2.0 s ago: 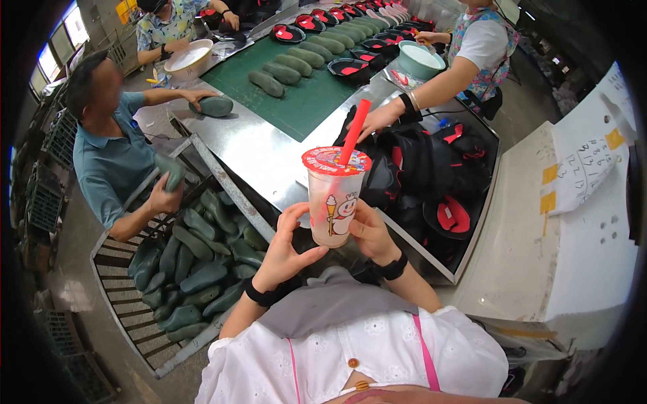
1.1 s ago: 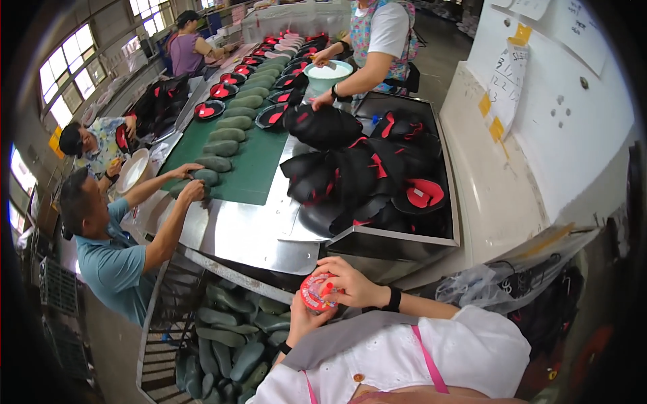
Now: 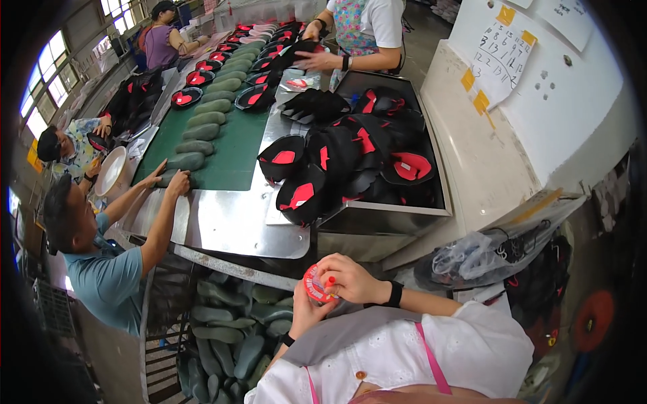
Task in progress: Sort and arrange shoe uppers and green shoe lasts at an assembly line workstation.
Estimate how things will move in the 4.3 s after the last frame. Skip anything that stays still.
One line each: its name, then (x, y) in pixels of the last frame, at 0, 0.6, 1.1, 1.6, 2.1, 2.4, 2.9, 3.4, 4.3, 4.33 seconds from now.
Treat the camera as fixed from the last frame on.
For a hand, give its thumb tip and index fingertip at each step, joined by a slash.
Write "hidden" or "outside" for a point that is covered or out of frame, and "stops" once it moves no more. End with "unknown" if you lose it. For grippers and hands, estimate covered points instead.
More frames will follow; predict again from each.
right hand: (325, 289)/(328, 282) (326, 291)/(328, 281) (330, 297)/(331, 284) (329, 300)/(330, 288) (325, 302)/(322, 294) stops

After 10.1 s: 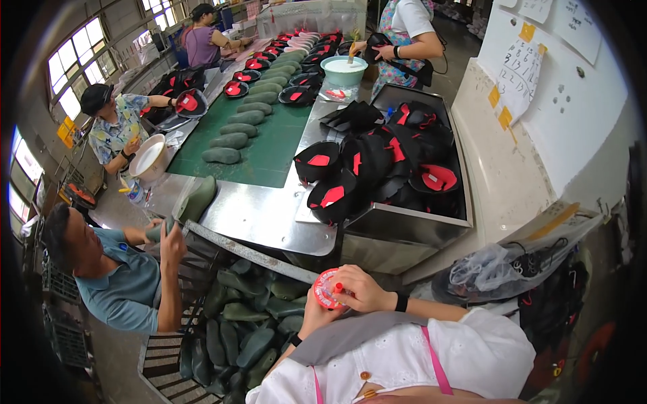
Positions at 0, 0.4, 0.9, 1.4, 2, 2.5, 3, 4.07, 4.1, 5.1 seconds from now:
right hand: (334, 296)/(337, 289) (335, 297)/(332, 285) (335, 298)/(335, 286) (337, 296)/(338, 285) (336, 297)/(337, 286) (341, 299)/(340, 288) (327, 304)/(325, 294) (346, 294)/(347, 283) (345, 294)/(347, 283) (330, 299)/(329, 288)

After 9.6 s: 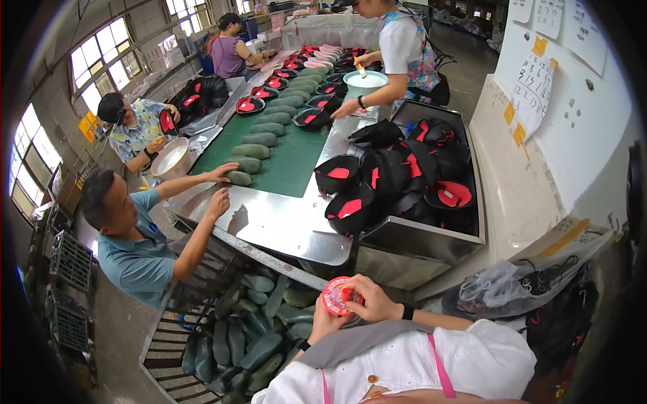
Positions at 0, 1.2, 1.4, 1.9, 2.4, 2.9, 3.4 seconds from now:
plastic drink cup with red lid and straw: (342, 297) (343, 297) (343, 297) (345, 296) (340, 294) (339, 302) (338, 311)
left hand: (359, 309)/(346, 286) (357, 309)/(343, 288) (357, 310)/(345, 288) (361, 310)/(349, 289) (355, 310)/(336, 284) (352, 315)/(323, 266) (351, 306)/(320, 270)
right hand: (349, 302)/(343, 290) (437, 205)/(434, 217) (447, 206)/(441, 220) (442, 201)/(436, 213) stops

